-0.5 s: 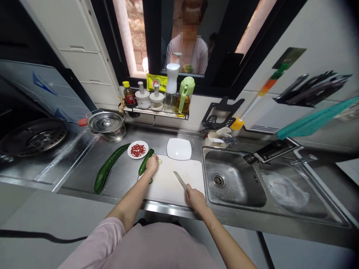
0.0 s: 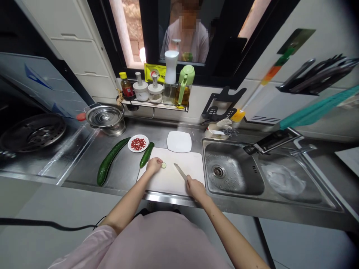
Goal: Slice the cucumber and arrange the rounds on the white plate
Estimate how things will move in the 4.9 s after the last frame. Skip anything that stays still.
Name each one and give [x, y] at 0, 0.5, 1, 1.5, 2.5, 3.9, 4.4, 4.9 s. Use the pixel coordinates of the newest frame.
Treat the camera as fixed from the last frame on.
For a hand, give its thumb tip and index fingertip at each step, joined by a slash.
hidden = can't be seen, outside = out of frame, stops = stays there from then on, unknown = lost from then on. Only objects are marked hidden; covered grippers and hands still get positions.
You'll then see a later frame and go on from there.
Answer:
kitchen knife: [183, 175] [183, 175] [183, 176] [176, 181] stops
left hand: [161, 165]/[162, 163] [165, 168]/[168, 172] [164, 173]/[165, 170] stops
right hand: [189, 182]/[188, 179] [189, 183]/[188, 180] [188, 182]/[187, 180] [183, 187]/[182, 185] [184, 187]/[182, 185] [183, 185]/[179, 183] stops

